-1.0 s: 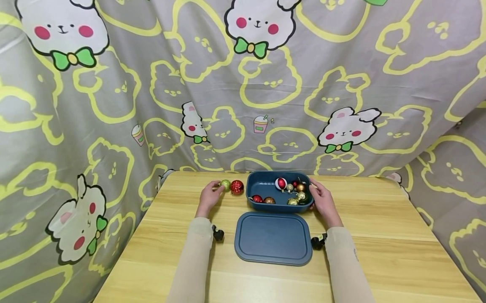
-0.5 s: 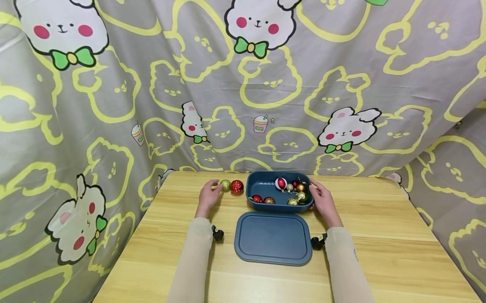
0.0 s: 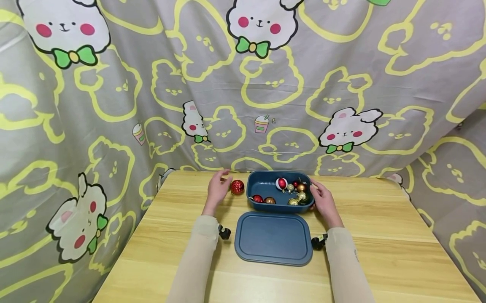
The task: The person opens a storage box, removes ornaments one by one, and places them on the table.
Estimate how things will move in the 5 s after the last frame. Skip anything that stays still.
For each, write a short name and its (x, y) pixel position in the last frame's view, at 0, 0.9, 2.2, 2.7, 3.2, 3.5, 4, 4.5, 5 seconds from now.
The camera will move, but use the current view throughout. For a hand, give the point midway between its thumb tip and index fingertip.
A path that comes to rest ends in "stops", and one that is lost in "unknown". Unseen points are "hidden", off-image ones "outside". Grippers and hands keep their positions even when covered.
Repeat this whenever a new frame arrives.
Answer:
bronze ball ornament: (270, 200) (270, 200) (272, 200) (272, 199) (272, 198) (272, 195) (271, 188) (264, 181) (244, 176)
left hand: (231, 174) (264, 192) (275, 200) (275, 199) (275, 198) (275, 195) (272, 188) (264, 181) (244, 175)

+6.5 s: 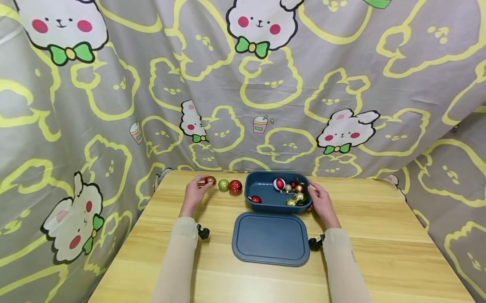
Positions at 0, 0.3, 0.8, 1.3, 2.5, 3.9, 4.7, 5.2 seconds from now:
left hand: (209, 180) (209, 181) (210, 183) (210, 183) (209, 184) (258, 175) (291, 197) (295, 201)

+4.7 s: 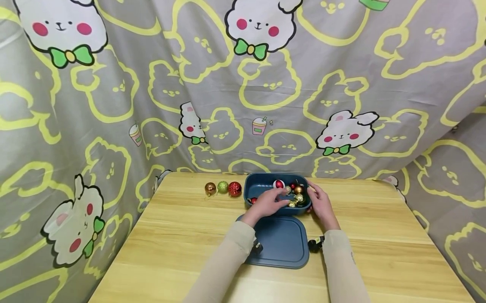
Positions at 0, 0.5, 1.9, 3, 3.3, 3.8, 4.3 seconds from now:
shiny gold ball ornament: (291, 205) (291, 205) (294, 203) (293, 202) (293, 200) (293, 197) (282, 191)
left hand: (290, 198) (295, 203) (298, 203) (296, 202) (296, 199) (296, 196) (283, 191)

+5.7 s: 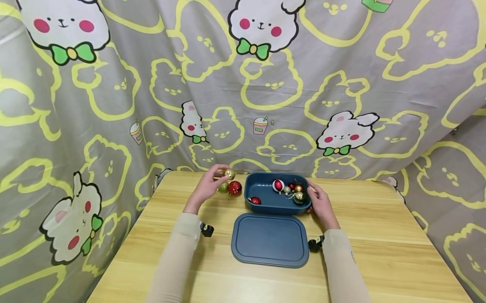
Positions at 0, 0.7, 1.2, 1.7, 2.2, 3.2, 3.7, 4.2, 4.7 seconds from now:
shiny gold ball ornament: (229, 174) (208, 175) (200, 177) (196, 182) (196, 185) stops
left hand: (229, 172) (207, 173) (199, 175) (194, 179) (194, 182) stops

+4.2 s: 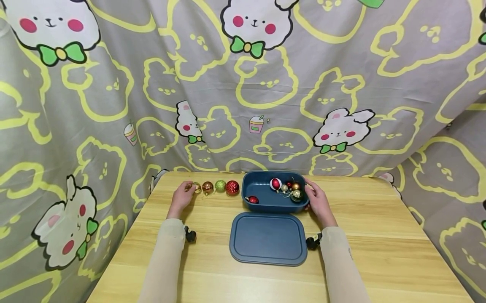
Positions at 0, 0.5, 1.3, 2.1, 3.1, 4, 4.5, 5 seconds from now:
plain red ball ornament: (253, 199) (253, 199) (253, 199) (253, 199) (253, 199) (259, 201) (271, 201) (285, 198)
left hand: (193, 185) (192, 184) (191, 185) (190, 184) (240, 177) (262, 197) (265, 197) (279, 194)

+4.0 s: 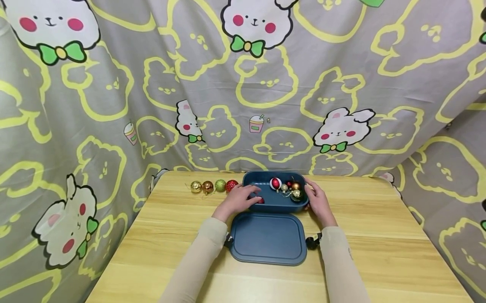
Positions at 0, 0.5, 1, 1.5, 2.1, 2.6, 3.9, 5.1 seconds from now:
plain red ball ornament: (259, 200) (271, 200) (285, 197) (285, 197) (285, 199) (285, 197) (279, 182) (248, 172)
left hand: (262, 196) (265, 196) (279, 194) (288, 199) (288, 201) (288, 198) (281, 182) (249, 171)

